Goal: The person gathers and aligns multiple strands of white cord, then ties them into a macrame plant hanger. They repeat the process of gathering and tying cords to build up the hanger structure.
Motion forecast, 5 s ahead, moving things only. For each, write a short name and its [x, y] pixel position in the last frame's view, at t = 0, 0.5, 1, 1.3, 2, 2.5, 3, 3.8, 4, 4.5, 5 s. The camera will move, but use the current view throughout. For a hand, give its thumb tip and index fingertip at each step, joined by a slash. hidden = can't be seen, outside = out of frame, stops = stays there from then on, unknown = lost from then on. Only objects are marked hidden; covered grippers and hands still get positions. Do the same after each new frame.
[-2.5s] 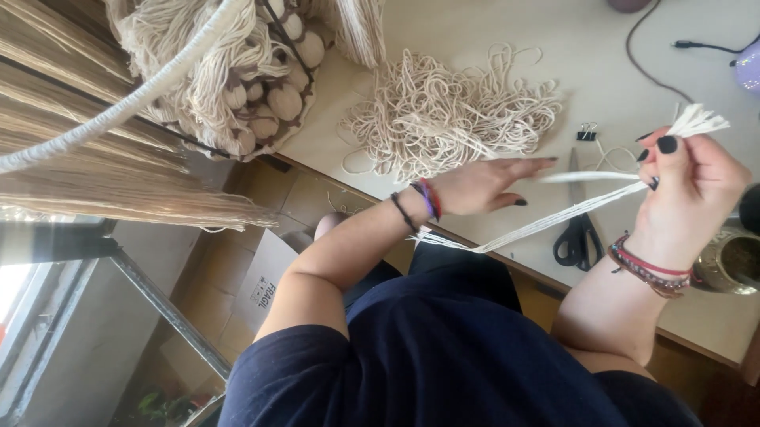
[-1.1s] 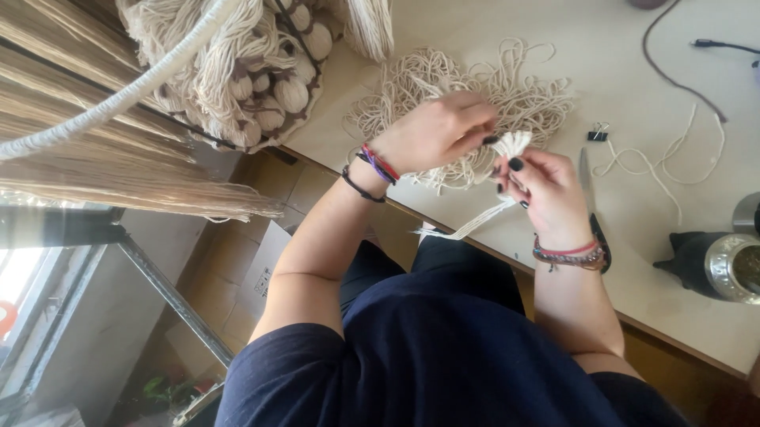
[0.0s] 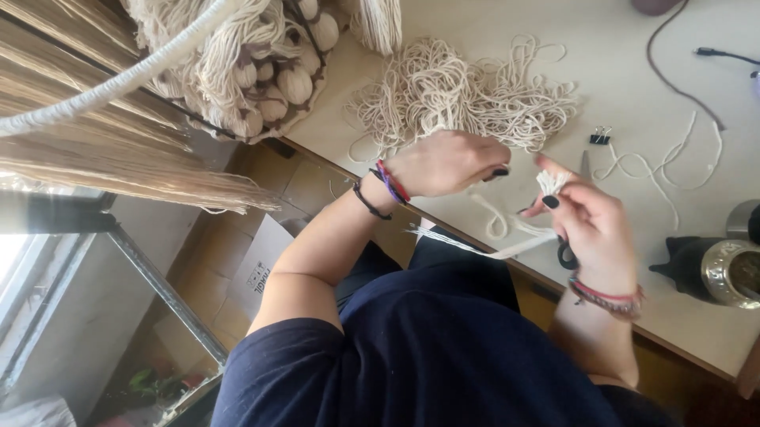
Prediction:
bundle of white cords: [528, 243] [527, 232] [583, 282] [531, 258] [500, 223] [484, 242] [476, 255] [506, 248] [508, 247] [512, 242] [514, 241]
tangled pile of white cords: [463, 97] [461, 94] [475, 100] [481, 96] [477, 99] [471, 90] stops
left hand: [503, 172]/[492, 171] [462, 138]/[473, 140] [450, 71]/[468, 68] [470, 95]/[477, 98] [462, 83]/[471, 78] [467, 257]/[505, 229] [389, 213]/[373, 220] [474, 163]/[473, 167] [480, 161]/[482, 166] [481, 173]/[486, 176] [491, 162]/[492, 166]
right hand: [555, 197]/[553, 218] [558, 206]/[549, 229] [648, 315]/[630, 326] [550, 229]/[546, 233] [515, 217]/[510, 239] [496, 254]/[488, 272] [545, 250]/[535, 270] [570, 243]/[554, 254] [571, 240]/[555, 252] [573, 231]/[559, 247] [577, 230]/[562, 245]

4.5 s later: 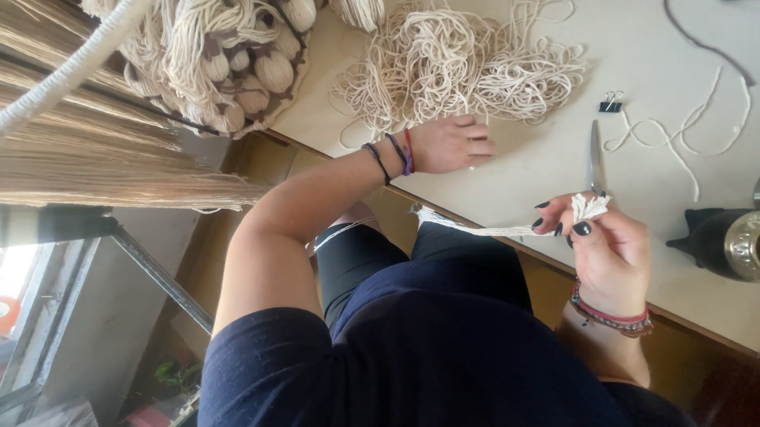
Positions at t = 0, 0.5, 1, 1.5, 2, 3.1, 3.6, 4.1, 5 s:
bundle of white cords: [513, 231] [515, 229] [515, 229] [519, 229] [534, 200] [510, 139] [739, 68] outside [541, 131]
left hand: [481, 154]/[486, 157] [490, 141]/[491, 146] [499, 143]/[508, 148] [496, 145]/[495, 148] [509, 120]/[507, 121] [494, 92]/[534, 69] outside unknown
right hand: [579, 217]/[564, 234] [583, 216]/[568, 232] [579, 214]/[564, 229] [584, 212]/[570, 232] [575, 171]/[559, 176] [569, 57]/[547, 80] outside outside [580, 34]/[607, 78]

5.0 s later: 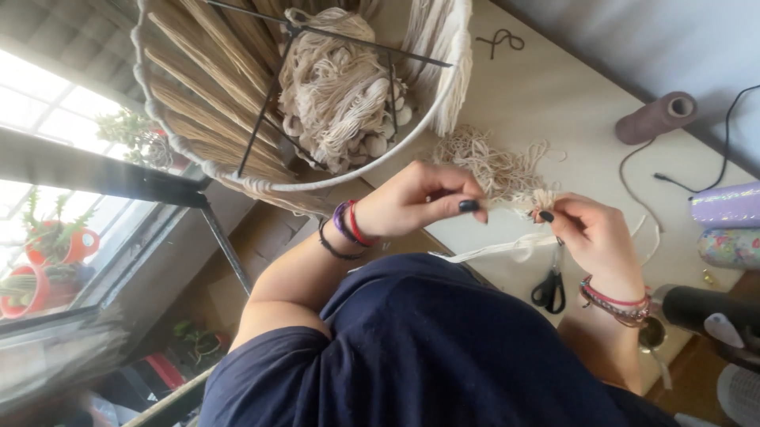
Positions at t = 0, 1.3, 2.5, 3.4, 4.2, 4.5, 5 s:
bundle of white cords: [517, 243] [271, 247] [314, 262] [254, 199] [264, 193] stops
left hand: [478, 201]/[491, 214] [172, 190]/[197, 209] [300, 287]/[312, 267] [165, 164]/[178, 174] [104, 161]/[120, 187] [117, 167]/[126, 191] [123, 174]/[132, 194]
right hand: [543, 207]/[550, 225] [322, 261]/[335, 271] [336, 263]/[351, 264] [323, 255]/[349, 269] [403, 219]/[414, 234] [404, 221]/[415, 240] [412, 215]/[425, 231]

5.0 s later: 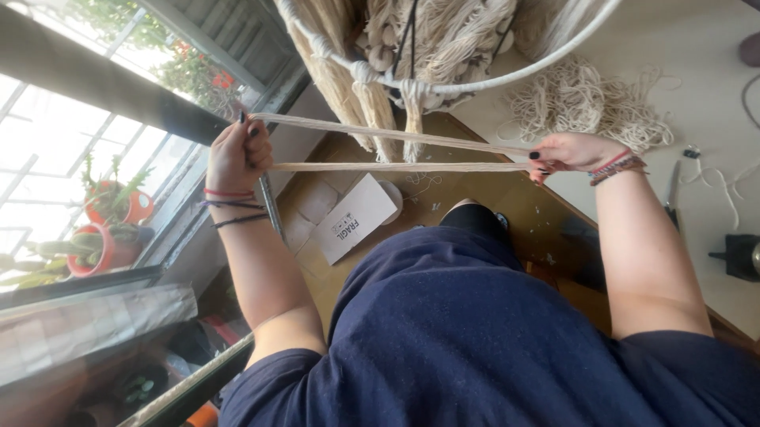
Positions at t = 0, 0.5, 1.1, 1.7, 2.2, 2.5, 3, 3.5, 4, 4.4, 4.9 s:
bundle of white cords: [386, 135] [395, 145] [451, 153] [427, 99] outside outside [433, 31] [422, 19] [397, 42] [405, 53] [420, 119]
left hand: [243, 113]/[252, 136] [253, 128]/[267, 131] [466, 159]/[458, 157] [385, 102]/[381, 108] [409, 78]/[409, 89] [415, 68]/[416, 76] [413, 65]/[416, 72] [425, 69]/[408, 57] [446, 105]/[404, 77] [449, 94]/[431, 83] [438, 171]/[420, 167]
right hand: [526, 153]/[541, 170] [549, 153]/[569, 166] [493, 165]/[478, 132] [513, 145]/[504, 140] outside outside/[497, 2] [460, 63]/[466, 60] [456, 55]/[427, 49] [446, 89]/[418, 66] [443, 100]/[420, 73] [519, 104]/[515, 72]

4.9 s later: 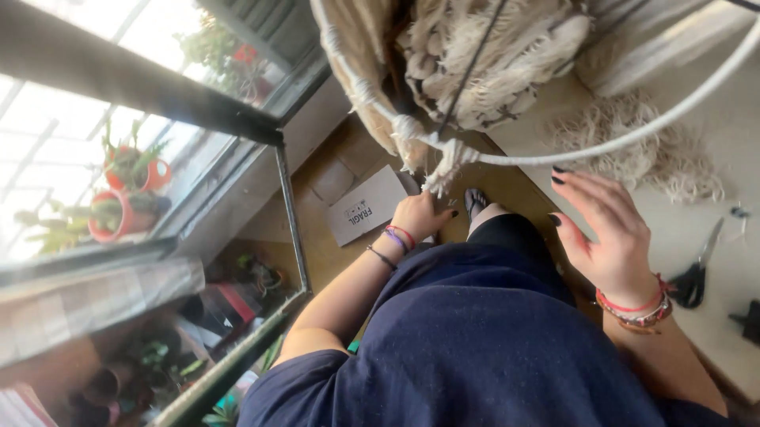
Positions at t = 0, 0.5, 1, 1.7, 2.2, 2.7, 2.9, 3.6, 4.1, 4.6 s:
bundle of white cords: [442, 172] [411, 212] hidden hidden hidden hidden hidden hidden hidden hidden
tangled pile of white cords: [635, 145] [635, 145] [652, 180] [647, 169] stops
thin bunch of white cords: hidden hidden hidden hidden hidden [660, 273] [671, 256] [615, 242] [620, 255] [577, 259]
left hand: [453, 212]/[435, 202] [544, 252]/[547, 240] [581, 189]/[588, 156] [580, 172]/[588, 174] [629, 209]/[633, 208] [649, 259]/[636, 256] [630, 202]/[620, 212] [574, 209]/[566, 216] [493, 206]/[487, 216] [499, 206]/[499, 199]
right hand: [550, 209]/[552, 177] [567, 247]/[556, 241] [600, 263]/[593, 254] [622, 265]/[622, 253] [658, 259]/[657, 245] [685, 267]/[667, 267] [699, 272]/[687, 270] [642, 268]/[632, 268] [659, 270]/[646, 269] [647, 281]/[633, 277]

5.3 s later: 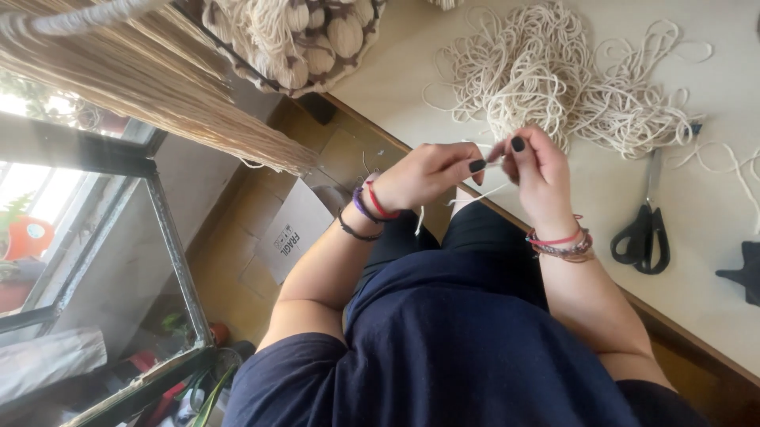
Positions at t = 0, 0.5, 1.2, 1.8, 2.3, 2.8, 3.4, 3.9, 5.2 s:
thin bunch of white cords: [487, 192] [527, 218] [529, 178] [503, 208] [502, 204] [520, 205] [574, 205] [555, 228] [519, 176]
left hand: [474, 162]/[481, 174] [400, 100]/[410, 130] [509, 183]/[498, 168] [506, 175]/[508, 169] [508, 172]/[512, 170] [504, 182]/[542, 162] [458, 168]/[474, 169] [491, 162]/[499, 161] [535, 123]/[537, 120]
right hand: [522, 137]/[508, 153] [578, 149]/[569, 157] [531, 168]/[519, 180] [524, 175]/[512, 184] [509, 181]/[504, 189] [544, 181]/[532, 192] [637, 183]/[624, 187] [589, 196]/[579, 203] [550, 133]/[538, 154]

